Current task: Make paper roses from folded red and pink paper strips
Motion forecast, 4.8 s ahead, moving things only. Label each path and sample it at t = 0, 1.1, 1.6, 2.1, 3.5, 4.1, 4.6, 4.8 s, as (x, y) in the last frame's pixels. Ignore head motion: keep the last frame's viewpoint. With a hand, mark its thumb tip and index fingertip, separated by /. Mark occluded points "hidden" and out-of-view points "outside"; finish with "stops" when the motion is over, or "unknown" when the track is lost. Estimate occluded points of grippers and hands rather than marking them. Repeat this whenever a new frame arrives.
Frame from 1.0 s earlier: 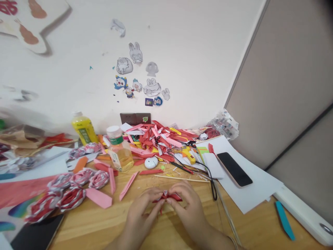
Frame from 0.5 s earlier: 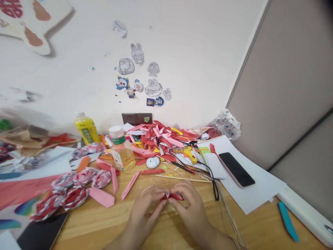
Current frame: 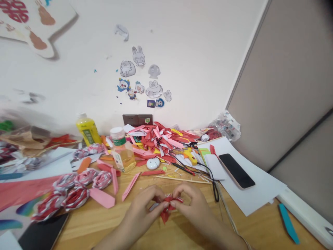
red and white folded paper rose: (168, 204) (164, 212) (164, 214) (163, 215) (162, 217) (160, 199) (165, 208) (168, 201)
left hand: (166, 202)/(165, 205) (167, 209)/(167, 204) (165, 210)/(168, 208) (167, 209)/(166, 208) (164, 198)/(161, 199) (157, 187)/(157, 188) (160, 195)/(162, 195) (163, 196)/(166, 196)
right hand: (173, 203)/(174, 201) (172, 208)/(171, 206) (172, 212)/(171, 213) (172, 208)/(170, 215) (169, 212)/(159, 212) (169, 197)/(170, 203) (167, 198)/(168, 198) (169, 198)/(170, 199)

